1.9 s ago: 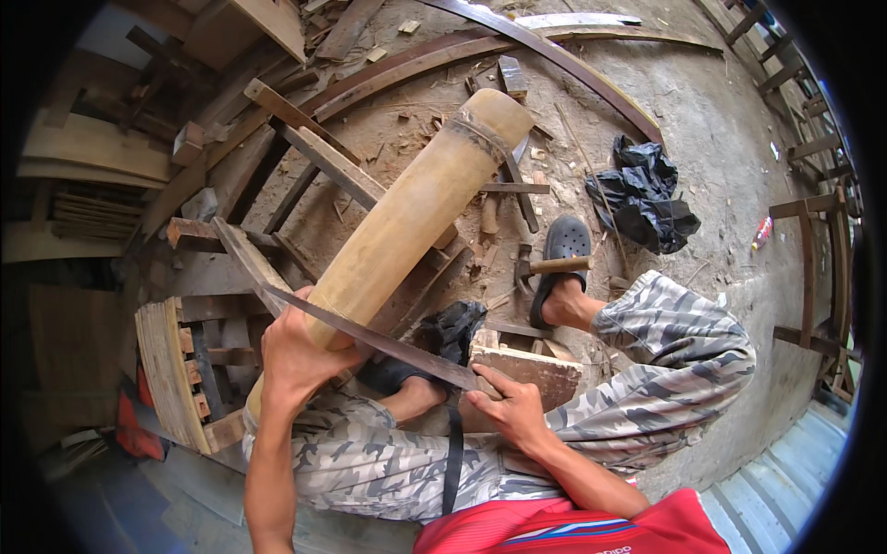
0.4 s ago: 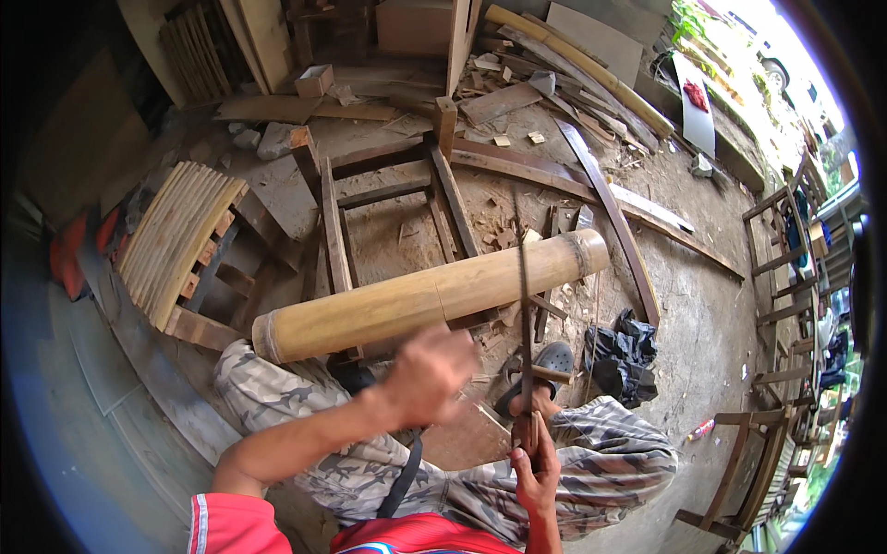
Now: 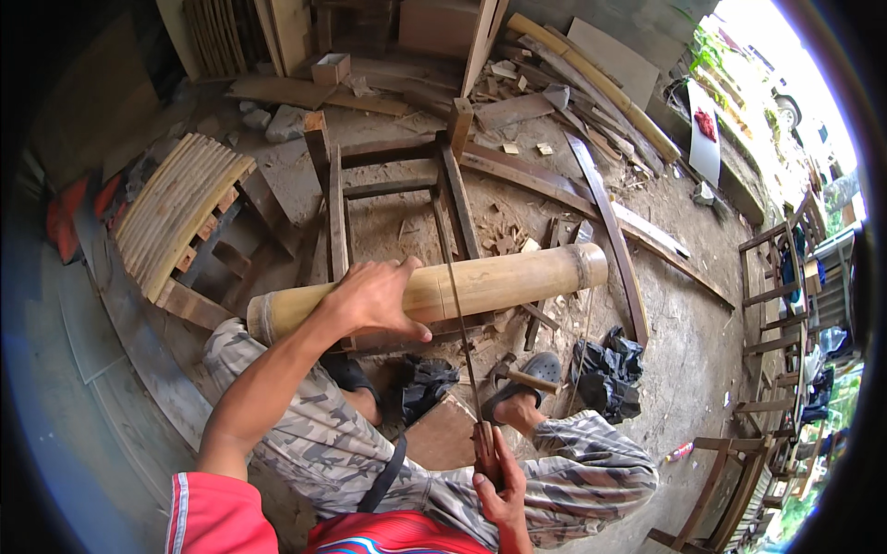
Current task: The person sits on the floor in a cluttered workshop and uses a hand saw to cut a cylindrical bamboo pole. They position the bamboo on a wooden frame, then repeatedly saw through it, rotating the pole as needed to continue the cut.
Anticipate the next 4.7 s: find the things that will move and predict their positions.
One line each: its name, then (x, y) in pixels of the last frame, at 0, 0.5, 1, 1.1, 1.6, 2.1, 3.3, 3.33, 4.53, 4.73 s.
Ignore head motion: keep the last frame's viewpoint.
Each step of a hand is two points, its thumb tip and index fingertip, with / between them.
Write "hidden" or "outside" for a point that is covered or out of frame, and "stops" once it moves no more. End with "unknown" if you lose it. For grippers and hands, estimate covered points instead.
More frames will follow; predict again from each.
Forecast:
hand saw with wooden handle: (466, 352) (456, 373) (442, 313) (438, 313) (436, 321) (436, 319) (449, 363) (443, 332) (440, 321) (456, 366)
left hand: (425, 340)/(407, 265) (420, 343)/(402, 264) (406, 330)/(393, 279) (403, 330)/(390, 279) (396, 329)/(385, 266) (392, 328)/(382, 266) (402, 336)/(393, 278) (404, 336)/(394, 279) (403, 331)/(390, 278) (408, 329)/(396, 276)
right hand: (475, 475)/(499, 427) (454, 491)/(481, 448) (445, 420)/(463, 379) (445, 425)/(462, 383) (440, 426)/(458, 375) (446, 432)/(463, 379) (465, 466)/(476, 426) (464, 449)/(476, 407) (445, 434)/(459, 378) (466, 480)/(481, 424)

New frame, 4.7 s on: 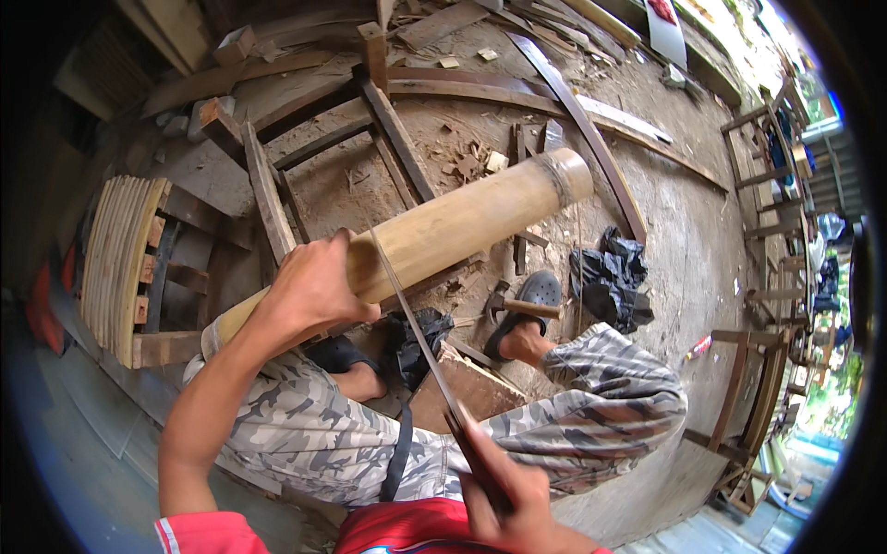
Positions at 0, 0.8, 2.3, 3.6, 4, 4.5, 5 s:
hand saw with wooden handle: (425, 349) (404, 323) (421, 313) (391, 266) (428, 343) (429, 349) (429, 327)
right hand: (471, 473)/(469, 417) (447, 451)/(448, 381) (473, 428)/(466, 373) (436, 381)/(432, 319) (475, 458)/(478, 417) (475, 454)/(477, 412) (483, 452)/(483, 411)

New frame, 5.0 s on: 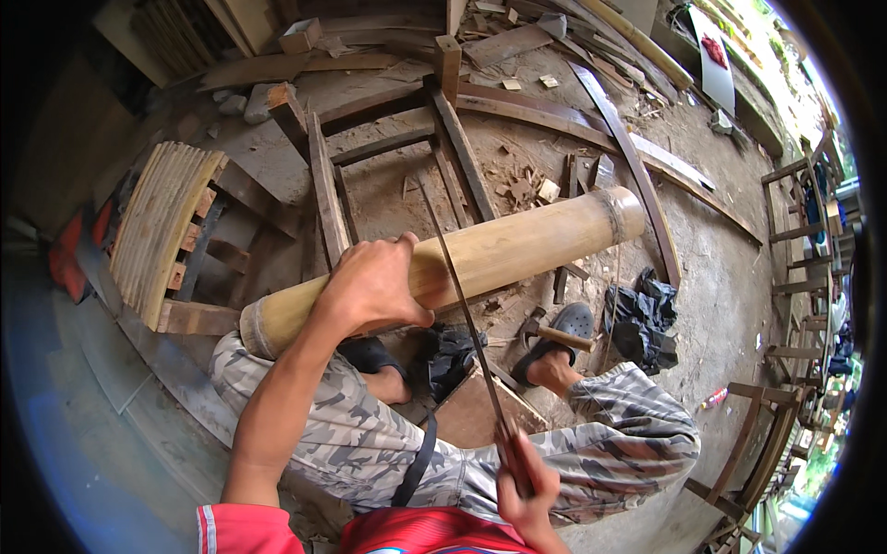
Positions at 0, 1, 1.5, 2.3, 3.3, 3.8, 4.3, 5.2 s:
hand saw with wooden handle: (475, 339) (484, 356) (486, 358) (446, 262) (449, 266) (456, 289) (470, 290) (483, 310)
right hand: (505, 467)/(515, 428) (509, 476)/(518, 445) (507, 474)/(515, 449) (472, 388)/(487, 344) (475, 392)/(489, 349) (494, 417)/(502, 373) (494, 417)/(505, 375) (512, 442)/(519, 395)

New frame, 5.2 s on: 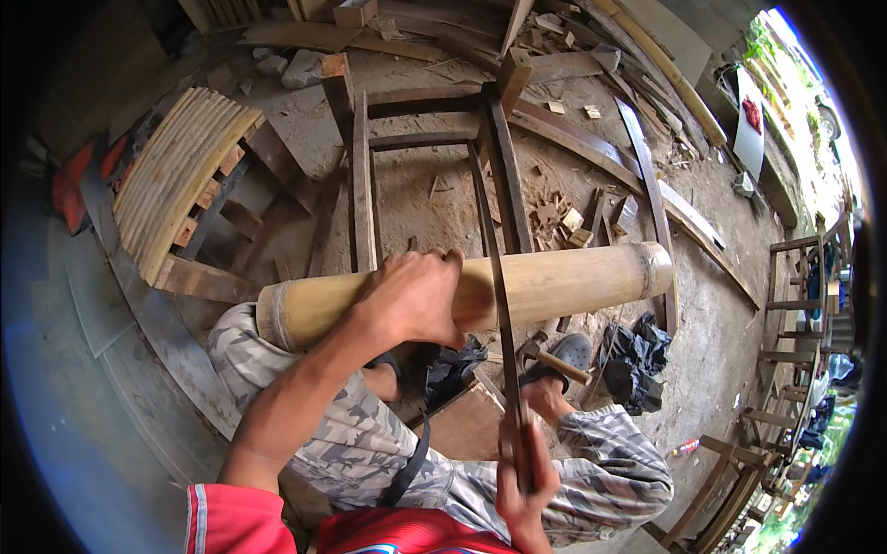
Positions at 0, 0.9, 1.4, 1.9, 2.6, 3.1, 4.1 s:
hand saw with wooden handle: (506, 332) (497, 263) (491, 262) (493, 272) (482, 380) (489, 360) (506, 339)
right hand: (508, 464)/(526, 421) (501, 376)/(519, 316) (494, 377)/(515, 314) (494, 398)/(519, 340) (483, 489)/(505, 453) (497, 490)/(512, 451) (507, 464)/(522, 429)

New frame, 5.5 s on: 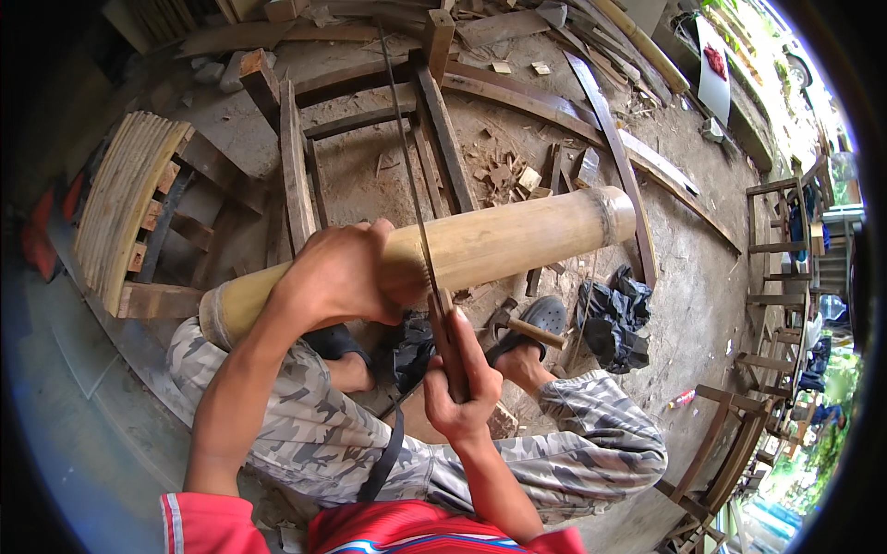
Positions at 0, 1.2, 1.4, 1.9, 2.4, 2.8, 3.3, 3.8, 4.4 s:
hand saw with wooden handle: (423, 238) (448, 331) (449, 336) (458, 355) (462, 362) (471, 384) (469, 400) (462, 398) (430, 270)
left hand: (392, 314)/(371, 249) (392, 315)/(368, 253) (393, 314)/(367, 253) (397, 310)/(376, 236) (410, 310)/(370, 223) (390, 298)/(362, 238) (382, 300)/(360, 230) (378, 299)/(359, 223) (385, 308)/(367, 239)
right hand: (439, 371)/(453, 317) (473, 461)/(487, 431) (478, 476)/(490, 438) (479, 484)/(496, 444) (464, 484)/(508, 427) (484, 493)/(511, 454) (486, 501)/(507, 455) (481, 509)/(503, 463) (445, 400)/(463, 331)

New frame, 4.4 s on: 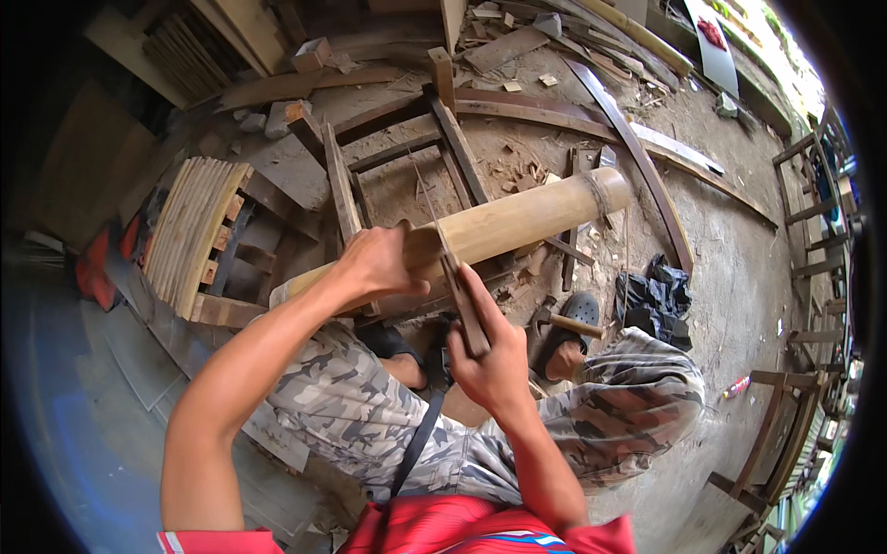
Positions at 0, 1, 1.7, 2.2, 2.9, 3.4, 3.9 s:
thick bamboo pole: (448, 240) (444, 240) (444, 239) (446, 241) (446, 238) (444, 237) (438, 218)
hand saw with wooden handle: (442, 242) (451, 250) (481, 326) (478, 313) (459, 267) (459, 268) (539, 274)
left hand: (418, 288)/(401, 236) (420, 285)/(400, 238) (420, 282)/(400, 234) (423, 282)/(400, 240) (419, 280)/(404, 234) (416, 279)/(402, 239) (408, 260)/(398, 207)
right hand: (466, 354)/(474, 289) (477, 353)/(487, 295) (505, 431)/(518, 374) (501, 420)/(514, 360) (486, 373)/(498, 315) (487, 381)/(498, 323) (549, 434)/(572, 393)

